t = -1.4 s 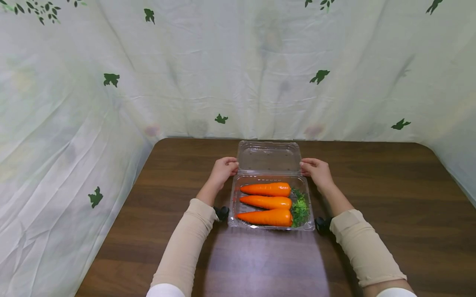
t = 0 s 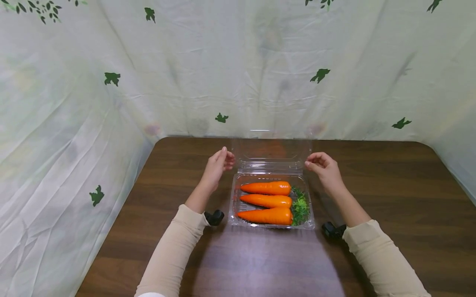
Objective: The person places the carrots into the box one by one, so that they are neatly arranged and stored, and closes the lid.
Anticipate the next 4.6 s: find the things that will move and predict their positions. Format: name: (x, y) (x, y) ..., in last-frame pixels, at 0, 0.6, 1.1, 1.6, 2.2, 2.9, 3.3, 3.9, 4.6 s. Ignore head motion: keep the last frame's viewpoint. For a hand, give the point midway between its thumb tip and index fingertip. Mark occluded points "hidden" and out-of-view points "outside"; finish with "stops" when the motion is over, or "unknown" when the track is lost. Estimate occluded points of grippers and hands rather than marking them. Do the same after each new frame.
clear plastic clamshell box with hinged lid: (271, 184) (272, 195) stops
left hand: (223, 152) (224, 164) (229, 177) (228, 191) (227, 204) (226, 207) (227, 210) stops
right hand: (300, 161) (304, 170) (301, 183) (303, 198) (302, 209) (302, 218) stops

